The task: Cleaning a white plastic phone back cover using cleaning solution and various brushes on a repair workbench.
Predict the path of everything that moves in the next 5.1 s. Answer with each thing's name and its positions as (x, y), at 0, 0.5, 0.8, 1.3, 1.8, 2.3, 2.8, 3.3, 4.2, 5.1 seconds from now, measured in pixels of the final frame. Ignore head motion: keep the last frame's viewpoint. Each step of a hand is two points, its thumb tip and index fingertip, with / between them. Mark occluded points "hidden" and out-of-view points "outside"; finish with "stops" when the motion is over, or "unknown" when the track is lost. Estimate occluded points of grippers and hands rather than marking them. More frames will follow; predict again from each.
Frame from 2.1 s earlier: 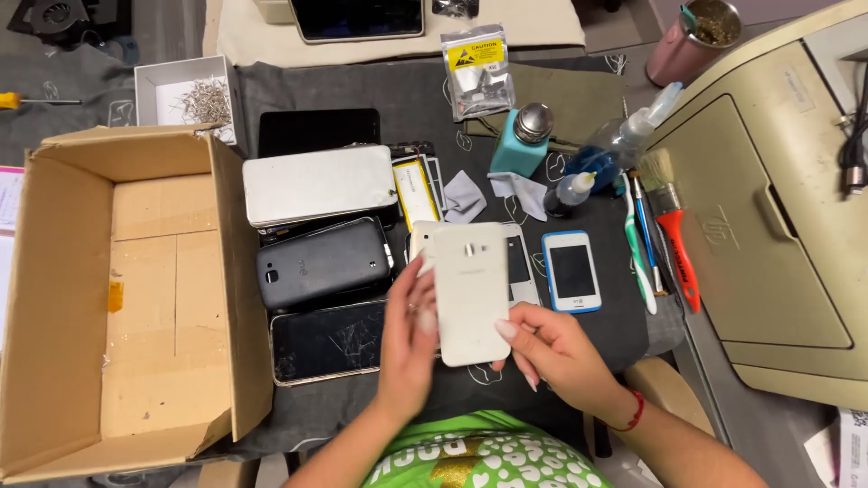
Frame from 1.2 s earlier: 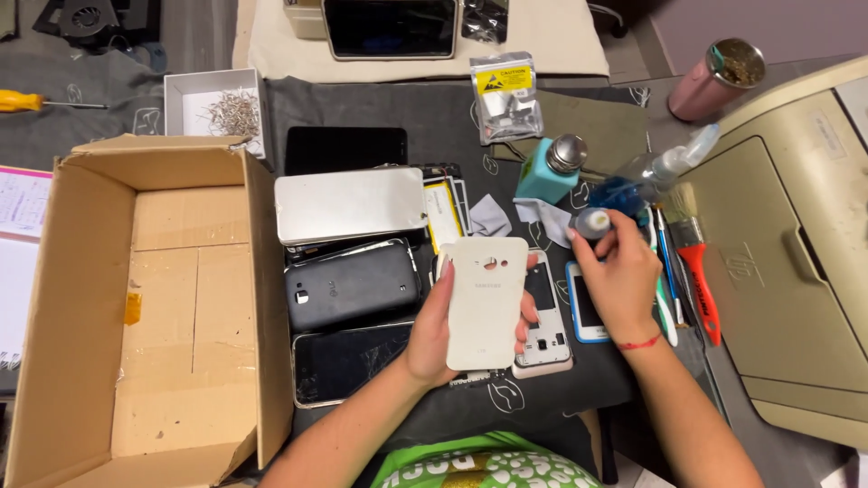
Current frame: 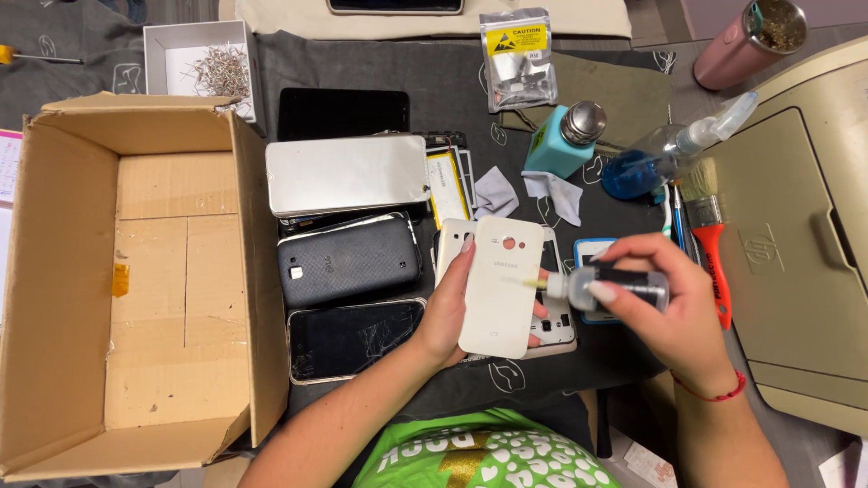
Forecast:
white Samsung phone back cover: (500, 286) (497, 284) (493, 281) (489, 279) (486, 280) (489, 277) (487, 274) (485, 269) (475, 271) (470, 271)
small needle-tip squeeze bottle: (613, 287) (632, 278) (622, 309) (637, 204) (615, 214) stops
blue double-ended paintbrush: (678, 224) (678, 224) (678, 224) (678, 224) (678, 224) (678, 224) (681, 222) (798, 262) (545, 374) (565, 337)
left hand: (472, 240)/(536, 251) (468, 238)/(522, 244) (464, 237)/(525, 241) (457, 234)/(525, 249) (452, 236)/(519, 242) (454, 234)/(522, 239) (453, 232)/(514, 227) (450, 227)/(513, 223) (430, 240)/(501, 228) (421, 241)/(494, 227)
right hand: (596, 288)/(607, 262) (621, 269)/(642, 244) (607, 306)/(620, 273) (613, 231)/(634, 187) (632, 243)/(646, 215) (672, 244)/(682, 247) (678, 247)/(687, 253) (743, 252)/(766, 250) (534, 338)/(529, 338) (552, 304)/(544, 312)

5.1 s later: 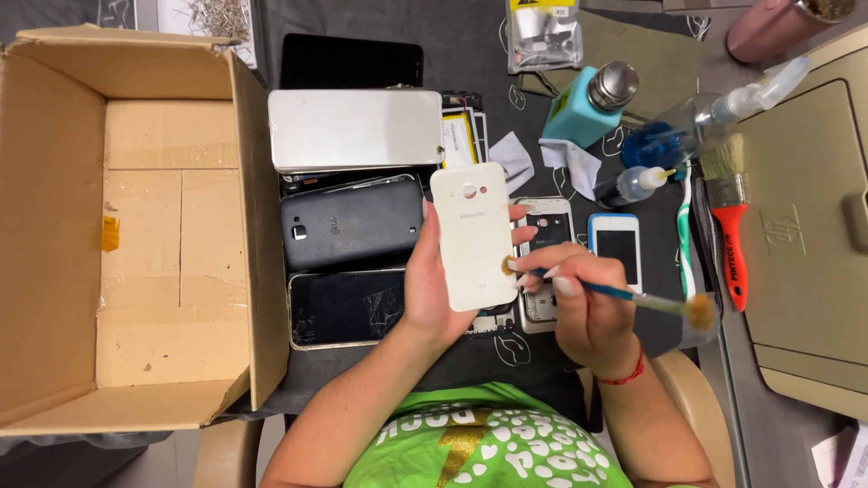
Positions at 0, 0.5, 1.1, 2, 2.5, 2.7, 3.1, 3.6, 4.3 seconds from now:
white Samsung phone back cover: (475, 237) (478, 239) (479, 238) (489, 248) (492, 251) (499, 254) (506, 263) (512, 275) (515, 276)
blue double-ended paintbrush: (606, 290) (617, 300) (620, 287) (605, 291) (592, 309) (641, 269) (648, 288) (639, 267) (632, 304)
left hand: (425, 203)/(502, 193) (433, 204)/(512, 199) (430, 203)/(510, 199) (447, 211)/(519, 207) (454, 216)/(523, 214) (468, 216)/(535, 218) (479, 224)/(543, 229) (490, 221)/(562, 235) (495, 225)/(555, 239)
right hand: (563, 273)/(552, 281) (565, 283)/(554, 297) (574, 273)/(556, 283) (564, 281)/(552, 292) (532, 286)/(530, 297) (576, 238)/(567, 253) (575, 248)/(570, 263) (570, 233)/(562, 251) (560, 264)/(556, 284)

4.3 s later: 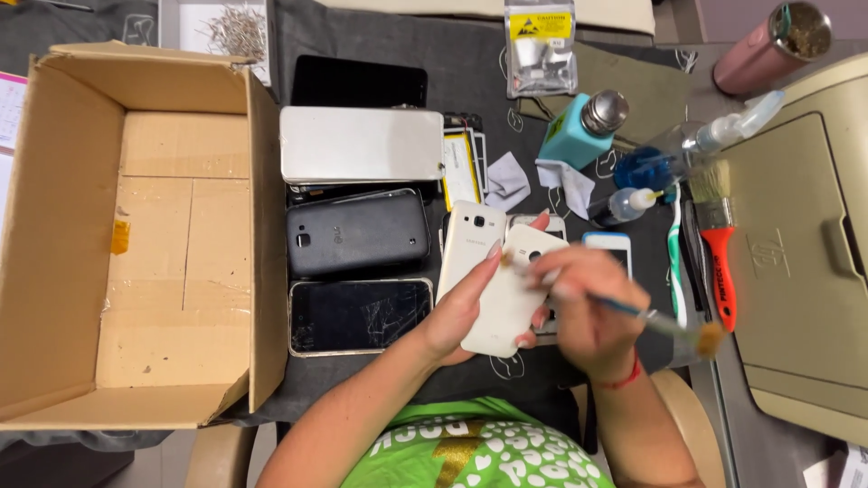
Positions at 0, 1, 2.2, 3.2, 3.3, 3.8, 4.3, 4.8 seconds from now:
blue double-ended paintbrush: (610, 302) (659, 278) (640, 277) (641, 281) (650, 286) (648, 308) (669, 293) (618, 342)
left hand: (494, 242)/(550, 257) (502, 248)/(561, 259) (502, 245)/(564, 252) (515, 246)/(573, 268) (512, 246)/(571, 260) (488, 244)/(536, 215) (489, 246)/(535, 216) (487, 239)/(543, 229)
right hand: (554, 280)/(551, 300) (630, 254)/(607, 258) (607, 254)/(589, 263) (611, 260)/(589, 267) (626, 266)/(602, 267) (618, 289)/(596, 296) (634, 268)/(612, 277) (584, 317)/(572, 322)

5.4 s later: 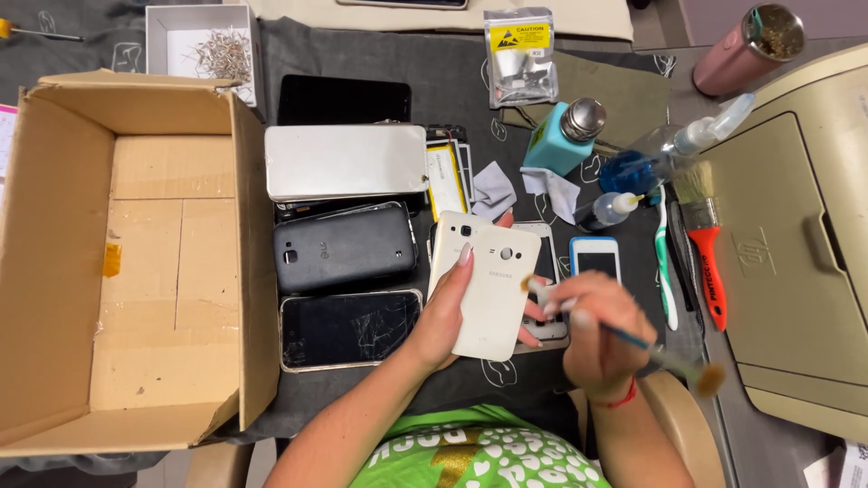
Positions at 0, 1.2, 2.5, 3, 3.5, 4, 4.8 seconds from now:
white Samsung phone back cover: (495, 293) (494, 293) (491, 288) (490, 288) (491, 287) (491, 288) (481, 281)
blue double-ended paintbrush: (616, 332) (613, 342) (604, 342) (616, 322) (601, 334) (612, 320) (648, 311)
left hand: (467, 244)/(535, 246) (466, 252)/(511, 219) (462, 253)/(505, 213) (464, 250)/(508, 214) (463, 250)/(505, 214) (463, 250)/(508, 216) (431, 246)/(522, 248)
right hand: (577, 307)/(566, 318) (585, 319)/(558, 316) (576, 317)/(541, 308) (586, 296)/(578, 296) (572, 311)/(563, 308) (585, 297)/(575, 291) (614, 291)/(620, 287)

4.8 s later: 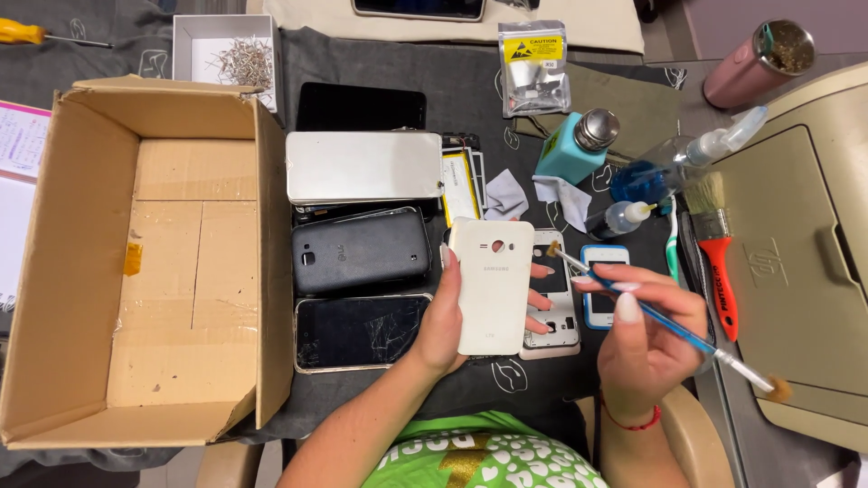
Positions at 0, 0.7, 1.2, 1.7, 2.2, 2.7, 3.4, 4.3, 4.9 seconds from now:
white Samsung phone back cover: (494, 287) (492, 287) (497, 293) (490, 288) (496, 294) (491, 289) (494, 295) (503, 299) (516, 303)
blue double-ended paintbrush: (660, 319) (589, 356) (565, 355) (580, 382) (565, 358) (554, 371) (564, 368) (580, 351) (558, 352)
left hand: (446, 252)/(534, 255) (486, 262)/(510, 242) (494, 270)/(517, 255) (485, 266)/(510, 243) (495, 279)/(517, 261) (488, 272)/(514, 254) (491, 282)/(515, 260) (498, 287)/(516, 274) (515, 292)/(535, 278)
right hand: (626, 298)/(633, 295) (562, 313)/(554, 300) (543, 316)/(540, 305) (566, 338)/(558, 327) (549, 318)/(545, 307) (536, 334)/(535, 325) (543, 326)/(543, 315) (558, 304)/(555, 295) (539, 303)/(536, 295)

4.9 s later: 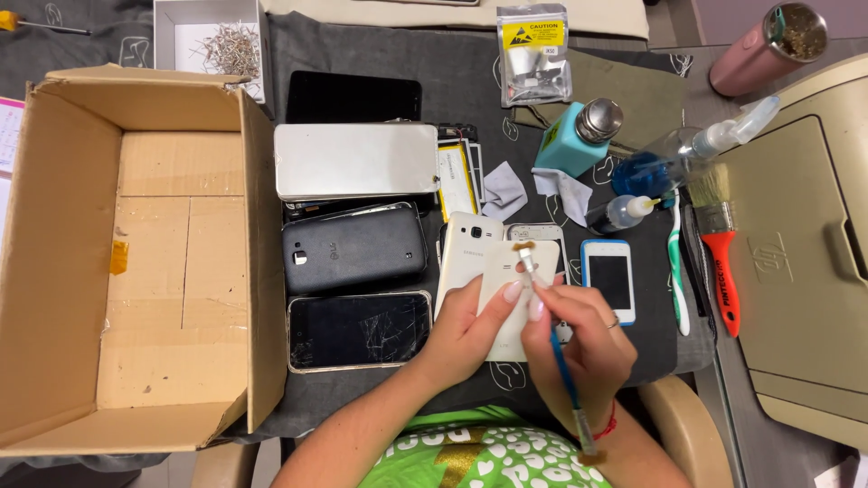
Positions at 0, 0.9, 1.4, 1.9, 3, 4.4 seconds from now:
white Samsung phone back cover: (515, 301) (512, 297) (521, 306) (515, 303) (492, 283) (506, 293)
blue double-ended paintbrush: (559, 352) (548, 359) (564, 351) (587, 355) (564, 401) (552, 410)
left hand: (515, 290)/(535, 275) (512, 288)/(526, 259) (518, 292)/(534, 276) (517, 291)/(539, 270) (458, 246)/(525, 247) (476, 259)/(534, 252)
right hand: (539, 302)/(536, 293) (527, 314)/(519, 306) (547, 305)/(544, 296) (569, 311)/(568, 299) (521, 354)/(502, 357) (514, 344)/(524, 378)

